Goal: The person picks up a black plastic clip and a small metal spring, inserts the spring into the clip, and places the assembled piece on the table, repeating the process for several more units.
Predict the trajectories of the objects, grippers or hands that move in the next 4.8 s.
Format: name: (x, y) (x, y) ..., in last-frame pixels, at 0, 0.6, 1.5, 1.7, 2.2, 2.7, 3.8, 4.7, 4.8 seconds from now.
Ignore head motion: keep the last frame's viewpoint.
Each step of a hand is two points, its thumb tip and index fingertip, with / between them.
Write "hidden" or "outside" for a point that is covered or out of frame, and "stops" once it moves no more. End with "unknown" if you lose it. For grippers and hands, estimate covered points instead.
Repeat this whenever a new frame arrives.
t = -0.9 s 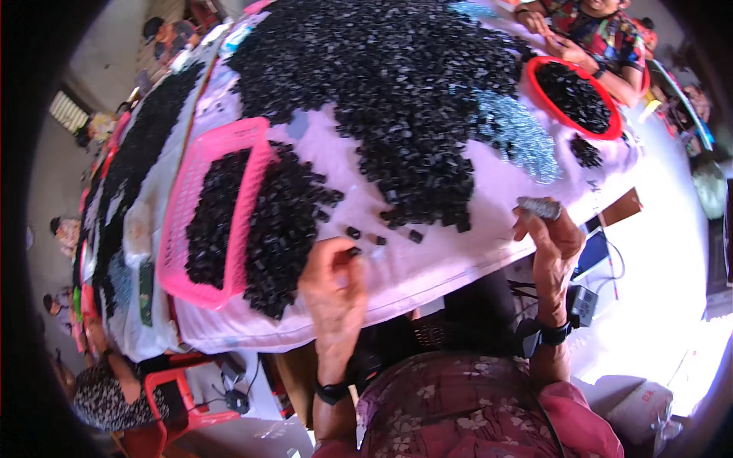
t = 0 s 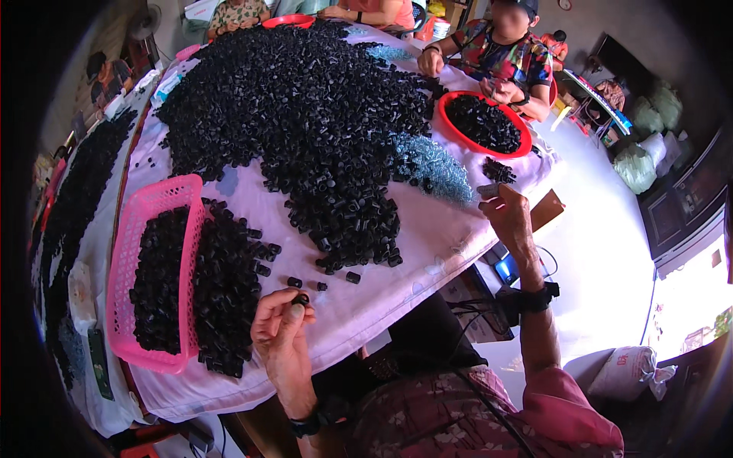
black plastic clip: (301, 300) (302, 299) (304, 300) (305, 301) (304, 295) (333, 304) (323, 305) (288, 297) (287, 297)
left hand: (296, 309)/(289, 292) (299, 307)/(291, 292) (300, 307)/(295, 294) (300, 307)/(295, 294) (299, 304)/(294, 287) (325, 316)/(323, 302) (322, 316)/(319, 300) (283, 306)/(281, 290) (284, 306)/(281, 290)
right hand: (484, 204)/(483, 195) (466, 197)/(462, 185) (444, 192)/(449, 187) (438, 211)/(442, 204) (425, 251)/(430, 249) (381, 286)/(376, 270) (369, 294)/(364, 280) (340, 285)/(340, 282) (341, 285)/(340, 282)

